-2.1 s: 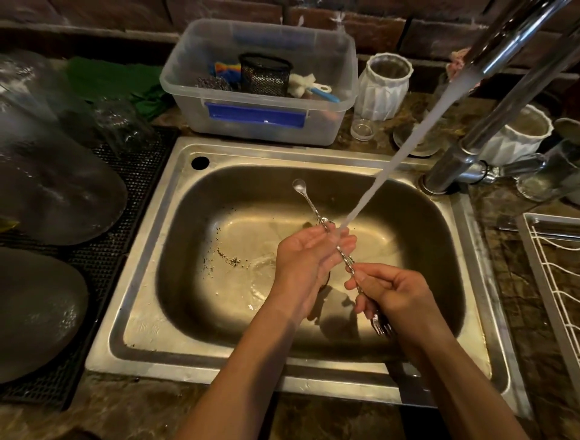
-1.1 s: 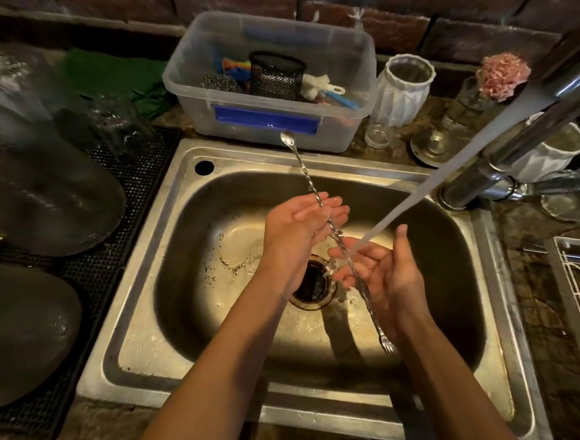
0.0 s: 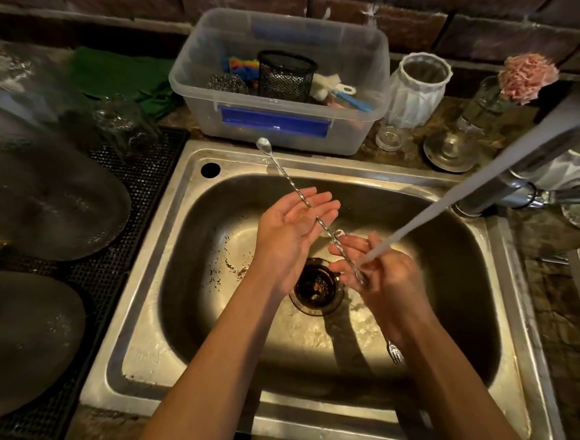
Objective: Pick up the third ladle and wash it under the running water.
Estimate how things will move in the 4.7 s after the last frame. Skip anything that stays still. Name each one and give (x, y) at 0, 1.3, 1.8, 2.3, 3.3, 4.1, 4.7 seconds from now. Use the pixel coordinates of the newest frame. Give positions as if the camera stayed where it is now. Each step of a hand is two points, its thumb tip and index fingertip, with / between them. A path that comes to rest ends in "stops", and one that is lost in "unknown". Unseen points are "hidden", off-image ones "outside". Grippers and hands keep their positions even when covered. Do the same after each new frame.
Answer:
twisted metal bar spoon with fork end: (333, 239) (367, 289) (377, 313) (382, 337) (361, 305) (368, 292) (368, 292)
left hand: (316, 213)/(319, 190) (361, 266)/(367, 257) (362, 278)/(372, 269) (359, 288)/(356, 274) (356, 281)/(353, 272) (333, 286)/(338, 278) (329, 296)/(341, 287)
right hand: (376, 231)/(339, 240) (395, 321)/(381, 310) (414, 360)/(399, 354) (426, 394)/(407, 387) (380, 327)/(380, 330) (398, 302)/(395, 305) (411, 310)/(407, 314)

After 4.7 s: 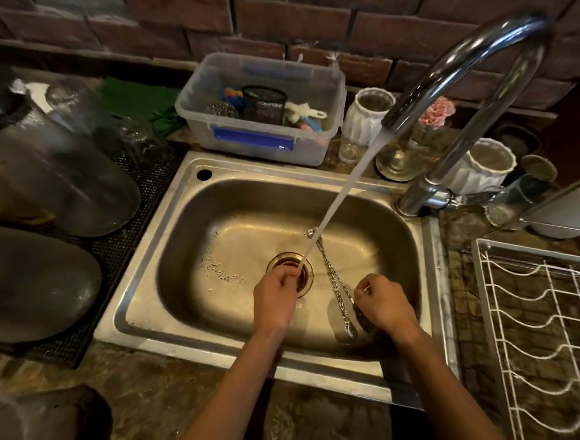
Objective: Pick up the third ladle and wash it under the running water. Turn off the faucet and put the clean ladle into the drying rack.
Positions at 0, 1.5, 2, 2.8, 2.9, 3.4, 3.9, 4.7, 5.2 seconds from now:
twisted metal bar spoon with fork end: (333, 282) (333, 282) (333, 282) (333, 282) (333, 282) (334, 281) (332, 283) (323, 287) (305, 282)
left hand: (291, 275)/(301, 268) (278, 353)/(280, 332) (279, 356)/(280, 335) (269, 350)/(270, 335) (270, 349)/(272, 332) (300, 276)/(306, 276) (322, 279)/(327, 278) (322, 265)/(321, 262) (292, 244)/(295, 243)
right hand: (356, 289)/(355, 293) (420, 215)/(472, 200) (417, 222)/(479, 205) (342, 281)/(337, 283) (331, 279)/(336, 286) (335, 283)/(341, 289) (329, 285)/(338, 292) (321, 296)/(320, 299) (306, 294)/(305, 296)

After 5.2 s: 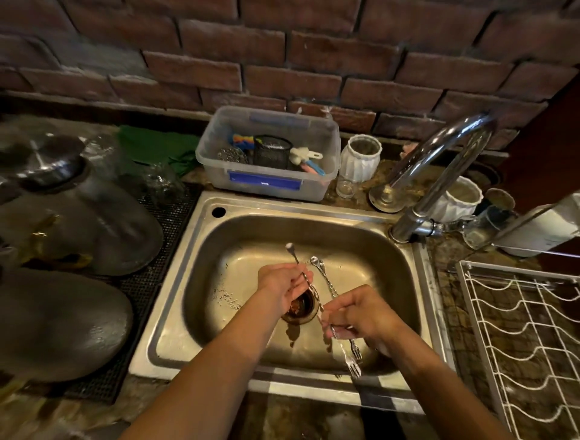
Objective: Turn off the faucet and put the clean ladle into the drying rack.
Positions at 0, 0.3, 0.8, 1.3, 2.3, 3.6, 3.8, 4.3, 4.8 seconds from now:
twisted metal bar spoon with fork end: (320, 307) (307, 298) (302, 293) (435, 333) outside outside outside stops
left hand: (305, 273)/(308, 272) (289, 253)/(291, 252) (275, 220)/(283, 217) (379, 206)/(381, 202) outside outside outside outside (331, 289)/(334, 291)
right hand: (324, 317)/(322, 320) (317, 317)/(313, 312) (302, 324)/(295, 307) (440, 368)/(428, 345) outside outside outside outside (426, 333)/(431, 349)

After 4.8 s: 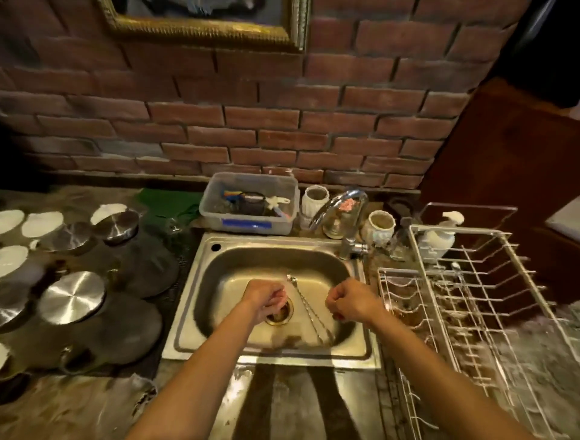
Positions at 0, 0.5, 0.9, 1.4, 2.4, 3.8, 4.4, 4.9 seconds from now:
twisted metal bar spoon with fork end: (306, 310) (306, 310) (306, 310) (307, 310) (286, 308) (396, 288) (515, 299) (502, 334)
left hand: (284, 289)/(286, 290) (285, 308)/(287, 311) (291, 302)/(293, 304) (299, 303)/(301, 307) (280, 291)/(281, 289) (372, 234)/(374, 232) (493, 251)/(497, 251) (495, 280)/(487, 276)
right hand: (331, 306)/(330, 313) (320, 317)/(317, 323) (311, 310)/(315, 316) (316, 313)/(314, 320) (287, 312)/(288, 308) (403, 296)/(403, 294) (526, 315)/(527, 314) (531, 333)/(511, 318)

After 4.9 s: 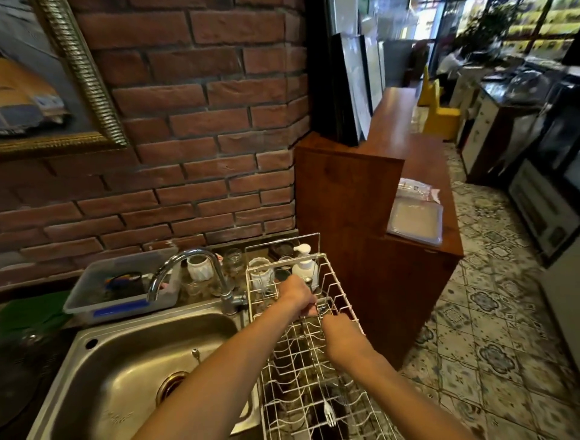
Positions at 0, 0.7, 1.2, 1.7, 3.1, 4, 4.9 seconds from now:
twisted metal bar spoon with fork end: (320, 349) (333, 358) (334, 361) (317, 331) stops
twisted metal bar spoon with fork end: (199, 360) (199, 360) (199, 360) (199, 360) (207, 383) (187, 392) (150, 368)
left hand: (316, 300)/(313, 298) (313, 306)/(306, 297) (305, 297)/(298, 286) (199, 281)/(201, 280) (162, 381)/(165, 381) (184, 387)/(184, 386) (131, 353)/(130, 352)
right hand: (337, 341)/(327, 331) (332, 343)/(324, 335) (329, 350)/(324, 337) (257, 295)/(258, 304) (205, 387)/(212, 382) (177, 395)/(181, 395) (143, 387)/(138, 383)

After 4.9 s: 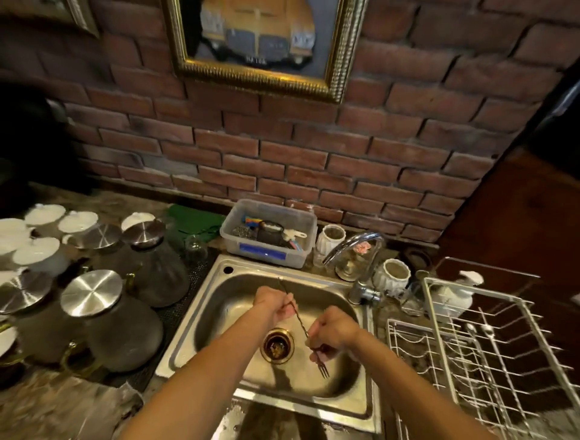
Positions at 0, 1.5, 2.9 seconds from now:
twisted metal bar spoon with fork end: (303, 327) (510, 374) (495, 426)
left hand: (290, 305)/(293, 304) (497, 336)/(477, 322) (468, 346)/(456, 336)
right hand: (310, 347)/(309, 341) (498, 378)/(497, 374) (492, 409)/(485, 402)

